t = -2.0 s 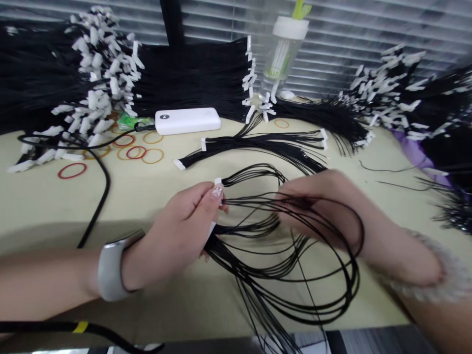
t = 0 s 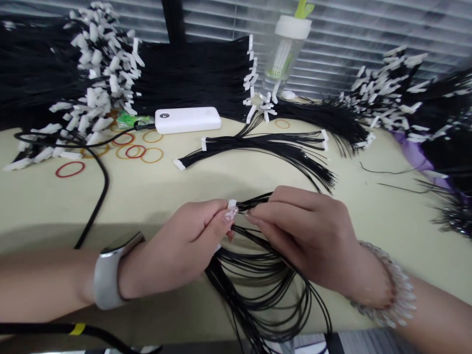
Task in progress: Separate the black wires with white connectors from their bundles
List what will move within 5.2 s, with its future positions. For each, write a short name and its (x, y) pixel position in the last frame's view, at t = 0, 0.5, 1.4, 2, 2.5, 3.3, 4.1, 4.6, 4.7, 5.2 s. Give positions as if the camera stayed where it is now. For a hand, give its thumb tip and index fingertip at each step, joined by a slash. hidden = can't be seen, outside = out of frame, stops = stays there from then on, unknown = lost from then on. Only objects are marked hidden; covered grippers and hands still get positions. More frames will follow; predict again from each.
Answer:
looped black wire harness with white connectors: (254, 262) (258, 240) (248, 236) (247, 241) (253, 246) (249, 256) (252, 239) (250, 231) (250, 230) (250, 234)
left hand: (236, 211)/(226, 238) (218, 186)/(216, 212) (221, 188)/(221, 214) (222, 191)/(221, 217) (223, 196)/(222, 220) (229, 202)/(220, 230) (215, 187)/(217, 210) (211, 181)/(213, 205) stops
right hand: (263, 223)/(253, 222) (288, 220)/(323, 198) (238, 251)/(253, 266) (265, 232)/(272, 241) (365, 120)/(365, 97) (258, 206)/(256, 211) (272, 200)/(288, 185) (284, 218)/(311, 220) (283, 212)/(296, 207) (305, 249)/(280, 260)

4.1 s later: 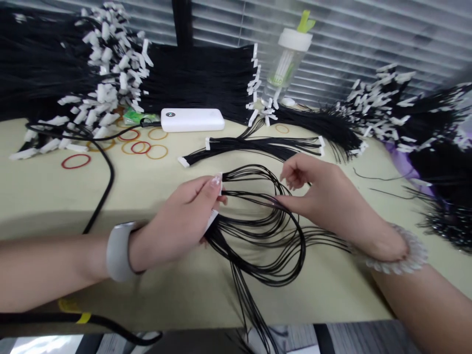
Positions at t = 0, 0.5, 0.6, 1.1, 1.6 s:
right hand: (273, 197)/(289, 184) (284, 213)/(308, 216) (284, 208)/(295, 203) (304, 239)/(281, 249) (263, 240)/(260, 241)

